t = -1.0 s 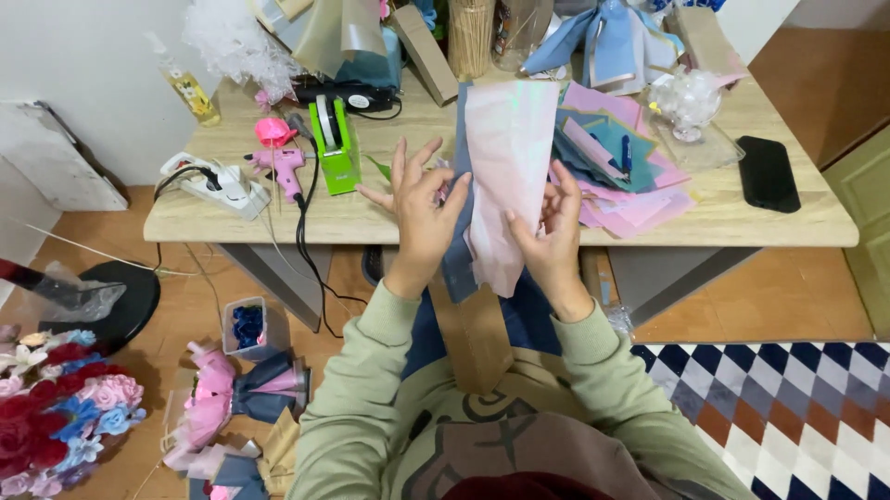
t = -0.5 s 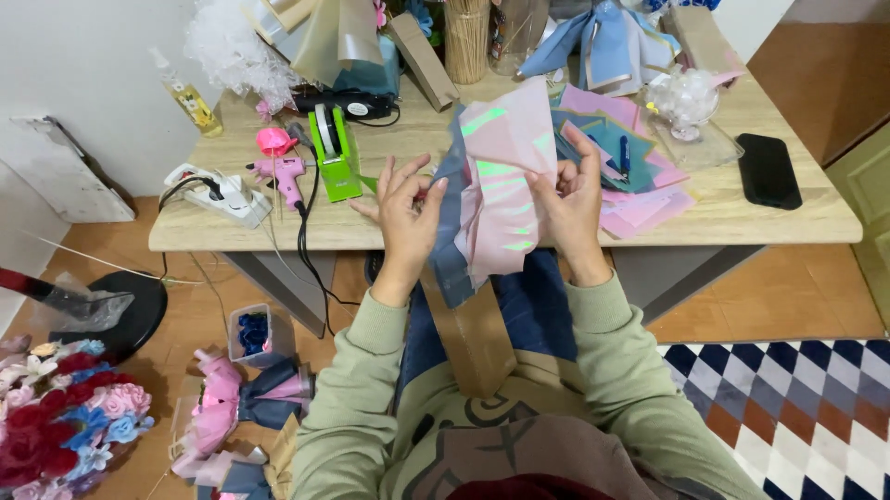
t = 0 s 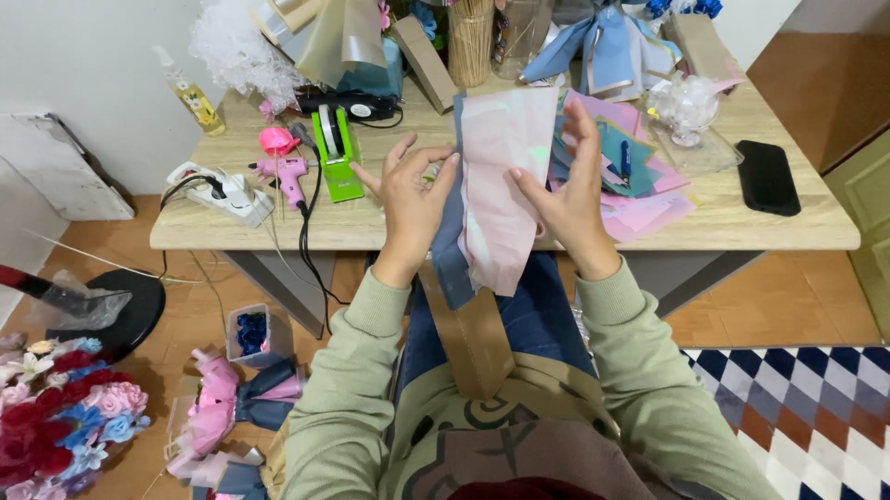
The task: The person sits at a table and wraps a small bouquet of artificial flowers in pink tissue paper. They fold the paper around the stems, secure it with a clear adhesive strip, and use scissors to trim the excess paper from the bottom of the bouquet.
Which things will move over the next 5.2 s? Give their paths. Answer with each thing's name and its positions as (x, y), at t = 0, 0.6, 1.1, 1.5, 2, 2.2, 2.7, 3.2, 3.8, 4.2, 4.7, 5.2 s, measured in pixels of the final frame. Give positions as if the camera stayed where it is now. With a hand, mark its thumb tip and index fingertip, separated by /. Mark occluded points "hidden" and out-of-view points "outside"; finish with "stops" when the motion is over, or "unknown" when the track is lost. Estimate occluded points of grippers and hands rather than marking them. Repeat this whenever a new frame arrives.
layered pink and blue-grey wrapping paper: (495, 187) (489, 195) (482, 197) (488, 198) (478, 195) (491, 194) (504, 159) (497, 151) (493, 173) (481, 185) (487, 184) (492, 181)
left hand: (461, 158)/(457, 157) (457, 158)/(455, 154) (446, 114)/(446, 121) (436, 111)/(433, 118) (422, 124)/(427, 122) (439, 138)/(446, 137) (500, 207)/(492, 183) (482, 202)/(487, 197) (476, 182)/(463, 163) (436, 105)/(432, 107) (430, 107)/(423, 104) (408, 111)/(398, 103)
right hand: (513, 170)/(580, 98) (462, 119)/(445, 97) (459, 111)/(465, 112) (468, 118)/(476, 121) (462, 128)/(451, 98) (463, 149)/(460, 140) (614, 130)/(613, 125) (712, 95)/(710, 93) (672, 70)/(695, 32) (470, 100)/(479, 27) (506, 106)/(516, 34) (538, 100)/(547, 36)

